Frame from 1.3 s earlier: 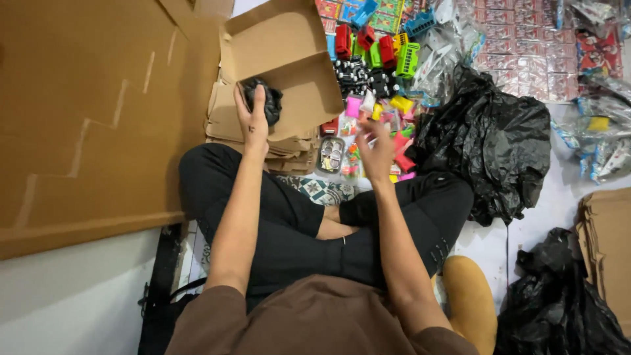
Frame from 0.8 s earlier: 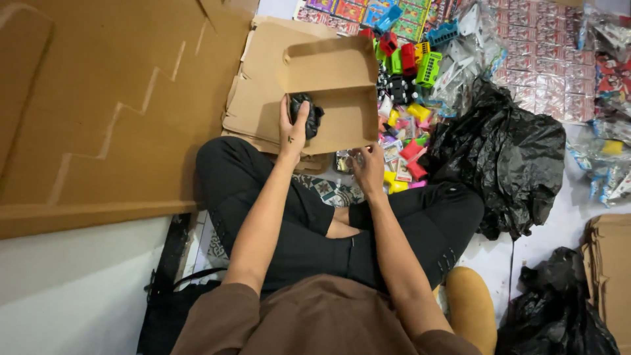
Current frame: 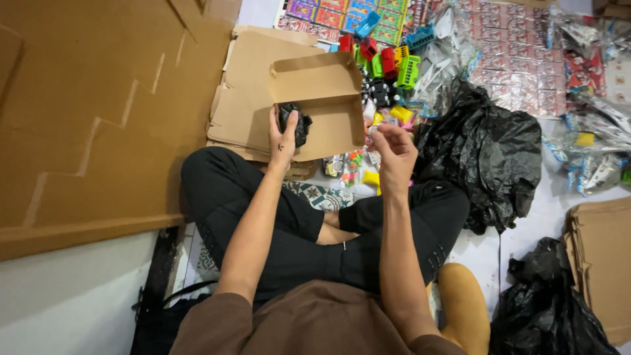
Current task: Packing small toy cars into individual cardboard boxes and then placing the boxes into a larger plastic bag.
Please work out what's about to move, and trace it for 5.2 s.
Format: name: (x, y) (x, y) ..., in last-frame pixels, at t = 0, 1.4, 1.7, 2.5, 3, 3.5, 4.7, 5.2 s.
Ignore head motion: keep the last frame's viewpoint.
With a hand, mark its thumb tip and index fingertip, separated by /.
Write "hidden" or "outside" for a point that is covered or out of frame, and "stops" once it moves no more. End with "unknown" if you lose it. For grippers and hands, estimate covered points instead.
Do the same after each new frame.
small brown cardboard box: (317, 106) (332, 112) (337, 110) (328, 102) (330, 109) (337, 113) (340, 110) (341, 116)
black plastic-wrapped bundle: (295, 124) (305, 129) (307, 131) (304, 127) (308, 131) (311, 133) stops
small white packet: (374, 132) (351, 128) (331, 129) (333, 128) (335, 128) (340, 124) (333, 122) (356, 114)
left hand: (300, 106)/(277, 102) (311, 112)/(289, 100) (321, 122)/(298, 103) (315, 113)/(293, 104) (320, 117)/(295, 105) (321, 120)/(302, 107) stops
right hand: (375, 133)/(382, 128) (354, 132)/(354, 119) (333, 132)/(336, 124) (307, 143)/(313, 127) (333, 132)/(338, 121) (335, 131)/(341, 117) (342, 124)/(345, 112) (356, 124)/(364, 113)

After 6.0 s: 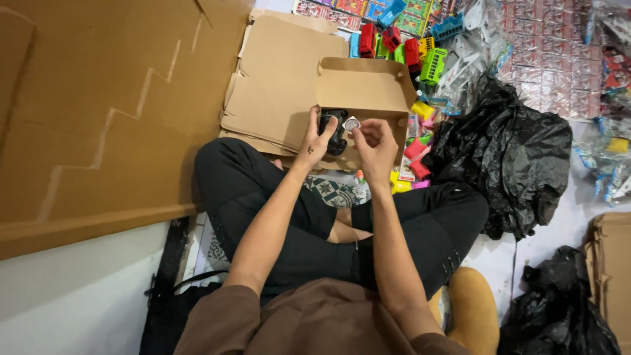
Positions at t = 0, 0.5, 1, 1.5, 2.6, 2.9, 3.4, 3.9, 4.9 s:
small brown cardboard box: (365, 110) (364, 114) (366, 115) (369, 126) (361, 123) (358, 120) (360, 120) (358, 131) (354, 125)
black plastic-wrapped bundle: (335, 131) (335, 136) (336, 137) (337, 140) (334, 147) (325, 138) (330, 138) (325, 133) hidden
small white packet: (351, 124) (351, 133) (351, 136) (355, 139) (349, 144) (346, 139) (349, 140) (344, 138) hidden
left hand: (340, 115)/(325, 103) (337, 110)/(320, 103) (337, 110)/(321, 103) (338, 110)/(325, 107) (315, 110)/(306, 110) (317, 108)/(307, 101) (299, 109)/(315, 105) (306, 105)/(314, 105) (348, 141)/(348, 108)
right hand: (355, 131)/(363, 124) (357, 132)/(352, 129) (354, 140)/(352, 132) (410, 128)/(423, 119) (397, 128)/(407, 118) (397, 126)/(406, 112) (403, 128)/(406, 113) (412, 120)/(399, 116) (380, 128)/(386, 116)

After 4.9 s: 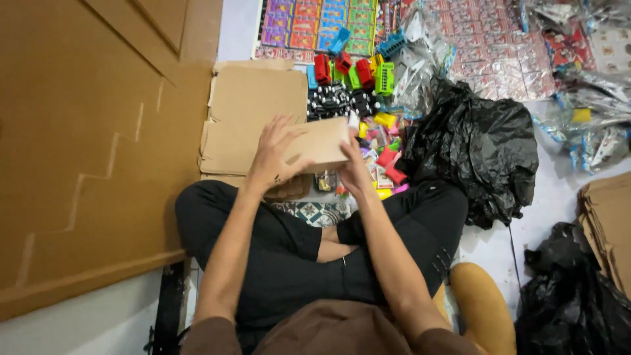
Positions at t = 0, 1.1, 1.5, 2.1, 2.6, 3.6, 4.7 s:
small brown cardboard box: (317, 144) (283, 140) (305, 136) (304, 119) (306, 119) (287, 136) (266, 132)
left hand: (312, 160)/(306, 131) (302, 158)/(298, 134) (304, 151)/(279, 129) (274, 132)/(271, 138) (278, 135)/(272, 138) (305, 167)/(288, 132) (306, 143)/(312, 135)
right hand: (343, 142)/(349, 130) (308, 143)/(334, 131) (330, 137)/(347, 134) (334, 126)/(352, 117) (330, 131)/(350, 127) (308, 127)/(313, 119) (313, 146)/(324, 142)

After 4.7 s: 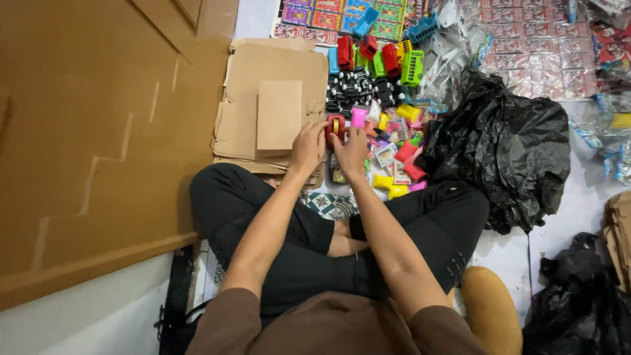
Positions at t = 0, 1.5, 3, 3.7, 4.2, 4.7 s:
left hand: (323, 132)/(330, 124) (338, 123)/(342, 119) (332, 128)/(338, 124) (334, 125)/(339, 120) (336, 120)/(337, 120) (329, 122)/(334, 121)
right hand: (330, 136)/(342, 132) (339, 133)/(345, 132) (336, 129)/(342, 126) stops

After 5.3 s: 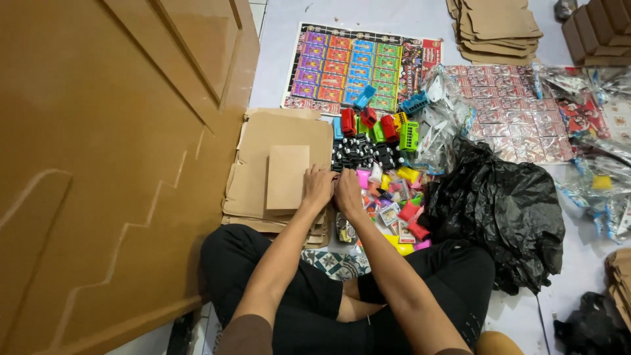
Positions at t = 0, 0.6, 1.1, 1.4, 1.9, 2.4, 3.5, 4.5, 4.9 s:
yellow tape roll: hidden hidden (344, 189) (341, 189) (340, 192) (346, 189) (380, 187) (415, 213) (419, 214)
left hand: (333, 179)/(337, 175) (331, 176)/(335, 172) (336, 183)/(337, 181) (333, 190)/(338, 190) (340, 188)/(339, 181) (343, 189)/(350, 181) (347, 204)/(351, 207) (360, 210)/(356, 233) (361, 221)/(361, 229)
right hand: (338, 180)/(342, 177) (332, 185)/(337, 179) (339, 197)/(346, 190) (338, 198)/(344, 194) (335, 198)/(342, 194) (340, 195)/(346, 196) (387, 193)/(392, 184) (425, 216)/(432, 206) (430, 216)/(436, 205)

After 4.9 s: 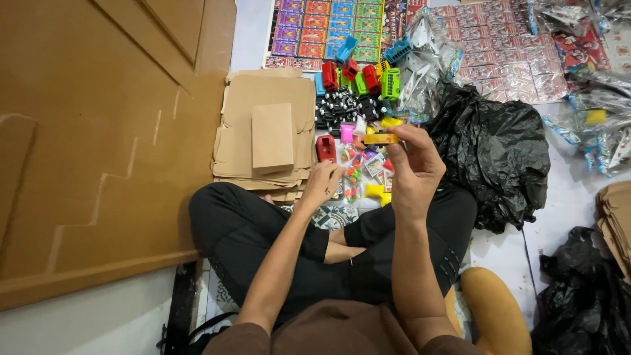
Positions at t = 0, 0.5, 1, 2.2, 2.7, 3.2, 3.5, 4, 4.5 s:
yellow tape roll: (381, 139) (378, 138) (374, 137) (379, 134) (379, 135) (370, 136) (364, 140) stops
left hand: (342, 168)/(344, 177) (325, 175)/(319, 185) (331, 145)/(334, 160) (342, 142)/(344, 162) (336, 127)/(349, 131) (339, 121)/(356, 113) (358, 135)/(351, 104) stops
right hand: (391, 141)/(397, 128) (389, 142)/(394, 130) (384, 140)/(388, 128) (391, 139)/(395, 127) (389, 140)/(394, 128) (378, 143)/(385, 129) (371, 144)/(371, 132) stops

